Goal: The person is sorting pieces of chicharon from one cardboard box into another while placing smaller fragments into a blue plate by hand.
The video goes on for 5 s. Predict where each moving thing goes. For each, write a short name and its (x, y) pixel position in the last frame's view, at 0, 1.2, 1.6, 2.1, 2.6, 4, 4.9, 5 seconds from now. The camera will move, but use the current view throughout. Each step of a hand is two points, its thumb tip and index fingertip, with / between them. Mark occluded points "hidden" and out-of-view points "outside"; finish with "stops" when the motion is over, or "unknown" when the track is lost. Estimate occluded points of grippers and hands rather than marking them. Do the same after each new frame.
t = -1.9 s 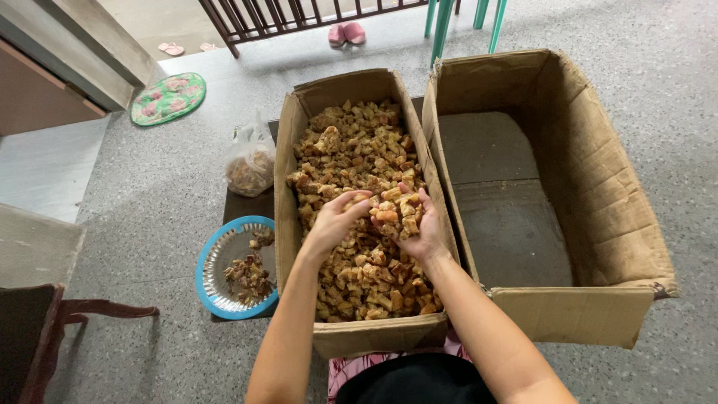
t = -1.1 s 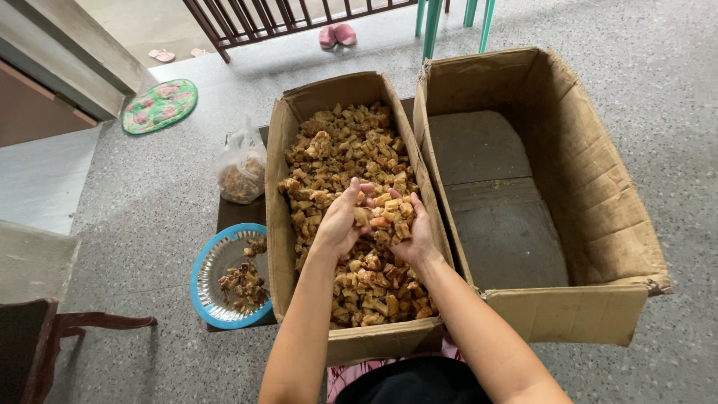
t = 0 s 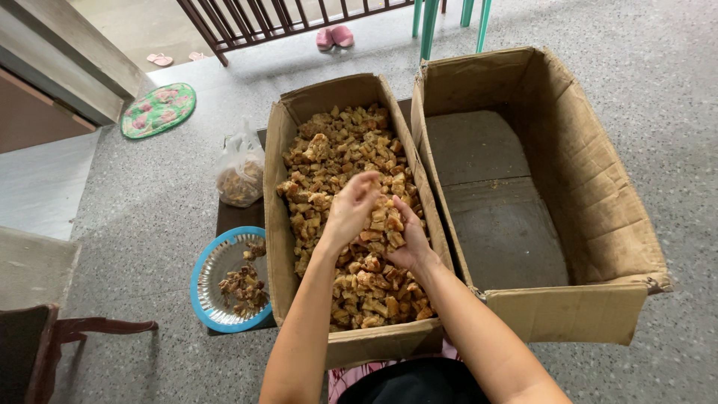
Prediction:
handful of golden chicharon pieces: (385, 226) (498, 195) (490, 198) stops
clump of stuck-together chicharon: hidden hidden hidden (289, 188) (339, 197) (361, 241) (365, 240) (371, 233)
left hand: (374, 192)/(377, 178) (353, 220)/(351, 211) (353, 226)/(350, 212) (309, 189)/(279, 172) (348, 209)/(345, 210) (352, 226)/(364, 219) (356, 225)/(367, 219) (364, 225)/(373, 221)
right hand: (395, 199)/(369, 201) (543, 161)/(544, 170) (419, 186)/(416, 187) (392, 206)/(389, 207) (393, 210)/(390, 206) (380, 202)/(373, 219) (413, 189)/(397, 197) (397, 198)/(386, 199)

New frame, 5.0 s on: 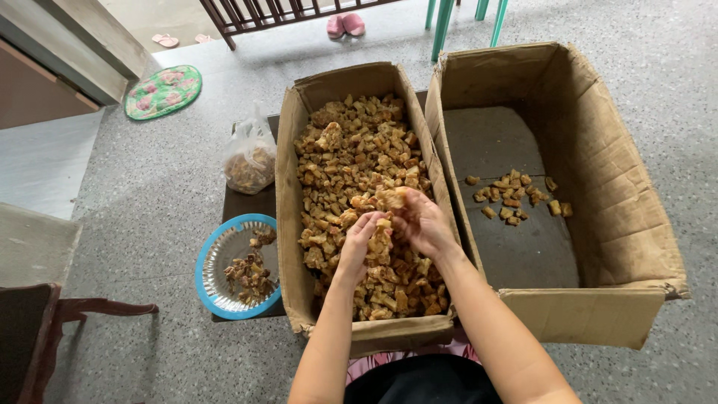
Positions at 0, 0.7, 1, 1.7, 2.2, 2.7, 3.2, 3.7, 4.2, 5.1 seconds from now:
clump of stuck-together chicharon: (384, 226) (378, 217) (378, 218) (379, 220) (371, 221) (375, 215) (385, 218) (377, 223) (358, 234) (375, 222)
left hand: (377, 217)/(386, 214) (383, 223)/(381, 222) (379, 220)/(382, 214) (381, 227)/(372, 216) (374, 222)/(370, 211) (372, 217)/(370, 209) (393, 231)/(383, 198) (377, 217)/(374, 210) (349, 214)/(355, 213) (373, 217)/(375, 209)
right hand: (413, 191)/(400, 192) (391, 201)/(384, 215) (386, 207)/(383, 216) (392, 200)/(387, 198) (378, 217)/(374, 214) (400, 198)/(395, 194) (396, 205)/(388, 206) (387, 218)/(382, 220) (390, 217)/(388, 217) (390, 209)/(380, 205)

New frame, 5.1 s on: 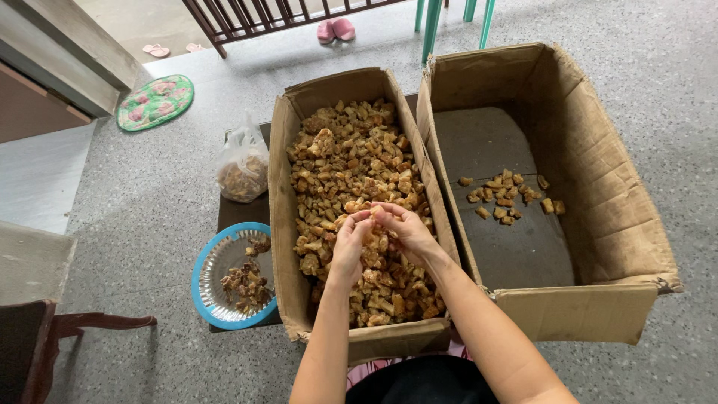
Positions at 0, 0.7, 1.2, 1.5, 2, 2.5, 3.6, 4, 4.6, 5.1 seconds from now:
handful of golden chicharon pieces: hidden (396, 231) (399, 230) (401, 229) hidden hidden (400, 230) (460, 197) (496, 219) (496, 219)
left hand: (367, 219)/(369, 211) (358, 218)/(359, 208) (371, 227)/(365, 211) (372, 235)/(369, 214) (381, 224)/(377, 213) (376, 227)/(371, 213) (394, 219)/(388, 206) (349, 217)/(365, 208) (382, 228)/(368, 203) (358, 230)/(353, 208)
right hand: (384, 211)/(374, 207) (387, 205)/(383, 206) (380, 214)/(381, 214) (400, 199)/(397, 203) (385, 208)/(388, 211) (384, 209)/(382, 207) (415, 194)/(391, 202) (464, 179)/(460, 171) (385, 217)/(387, 207) (393, 210)/(388, 209)

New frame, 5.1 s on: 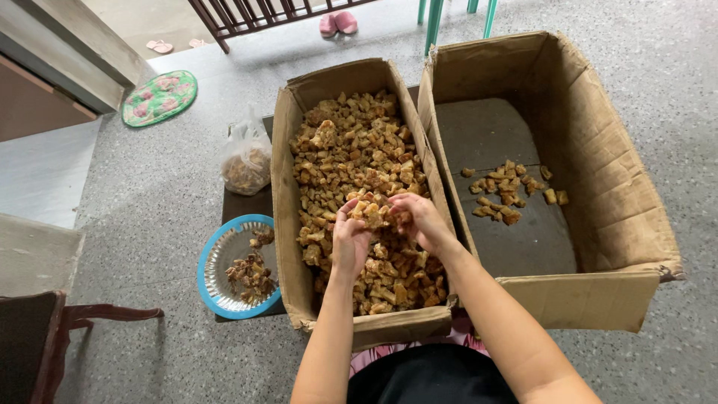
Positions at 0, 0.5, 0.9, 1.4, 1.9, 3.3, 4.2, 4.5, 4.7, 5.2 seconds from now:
clump of stuck-together chicharon: (372, 213) (371, 213) (365, 213) (369, 212) (344, 213) (372, 216) (378, 225) (369, 221) (370, 213) (371, 209)
handful of golden chicharon pieces: hidden hidden hidden hidden (395, 207) (399, 228) (406, 223) (404, 223) stops
left hand: (361, 221)/(356, 199) (375, 219)/(369, 200) (364, 217)/(360, 201) (367, 217)/(363, 198) (345, 220)/(338, 205) (377, 220)/(373, 199) (365, 202)/(379, 193) (367, 213)/(357, 190) (366, 211)/(369, 197) (376, 209)/(368, 197)
right hand: (396, 202)/(391, 201) (380, 216)/(380, 213) (377, 219)/(377, 214) (380, 215)/(375, 219) (400, 199)/(399, 198) (394, 200)/(386, 216) (412, 189)/(402, 207) (379, 216)/(373, 211) (378, 216)/(372, 208) (379, 212)/(380, 205)

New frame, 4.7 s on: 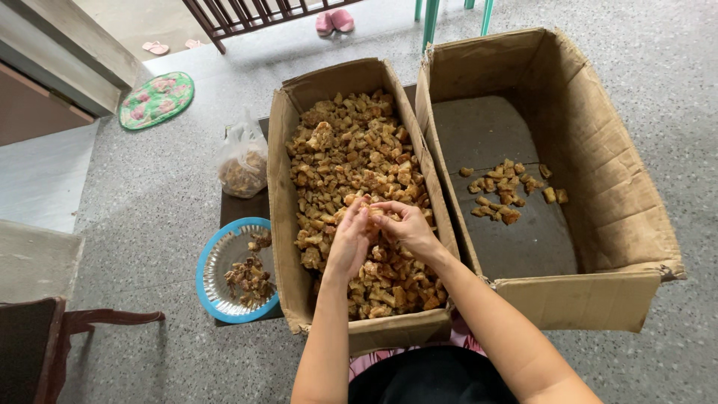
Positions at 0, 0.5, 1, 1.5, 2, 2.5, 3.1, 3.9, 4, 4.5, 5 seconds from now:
clump of stuck-together chicharon: (367, 214) (368, 210) (365, 216) (368, 214) (368, 215) (382, 211) (372, 211) (368, 219) stops
left hand: (363, 213)/(366, 198) (373, 211)/(365, 199) (357, 211)/(352, 211) (365, 207)/(367, 205) (351, 209)/(369, 212) (366, 209)/(376, 195) (369, 213)/(369, 206) (357, 219)/(365, 213) (357, 214)/(363, 210) (371, 217)/(372, 207) (371, 211)/(368, 214)
right hand: (375, 218)/(369, 209) (376, 214)/(377, 207) (385, 207)/(385, 203) (374, 214)/(369, 209) (390, 204)/(380, 204) (418, 186)/(401, 198) (379, 213)/(376, 206) (373, 220)/(372, 212) (372, 218)/(371, 217) (388, 198)/(378, 225) (380, 211)/(374, 225)

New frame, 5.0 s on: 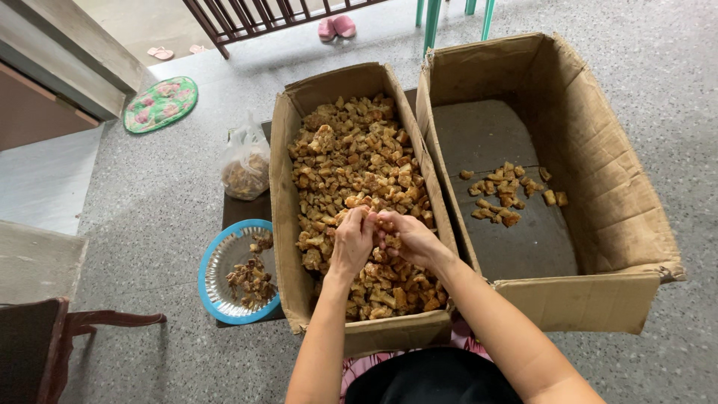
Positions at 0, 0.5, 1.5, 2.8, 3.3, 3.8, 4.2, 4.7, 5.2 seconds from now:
clump of stuck-together chicharon: (371, 219) (362, 221) (360, 206) (365, 215) (373, 213) (370, 212) (365, 216) stops
handful of golden chicharon pieces: (394, 237) (392, 228) (517, 198) (520, 241) stops
left hand: (373, 212)/(369, 215) (348, 209)/(355, 220) (372, 218)/(369, 200) (348, 211)/(361, 207) (371, 215)/(370, 208) (359, 216)/(358, 211) (344, 217)/(352, 210) (356, 215)/(360, 209) (357, 211)/(364, 208)
right hand: (381, 211)/(375, 225) (380, 218)/(371, 216) (521, 178)/(518, 175) (383, 208)/(373, 204) (377, 225)/(372, 199) (377, 221)/(381, 194) (379, 223)/(375, 203) (381, 209)/(380, 212) (376, 219)/(373, 203)

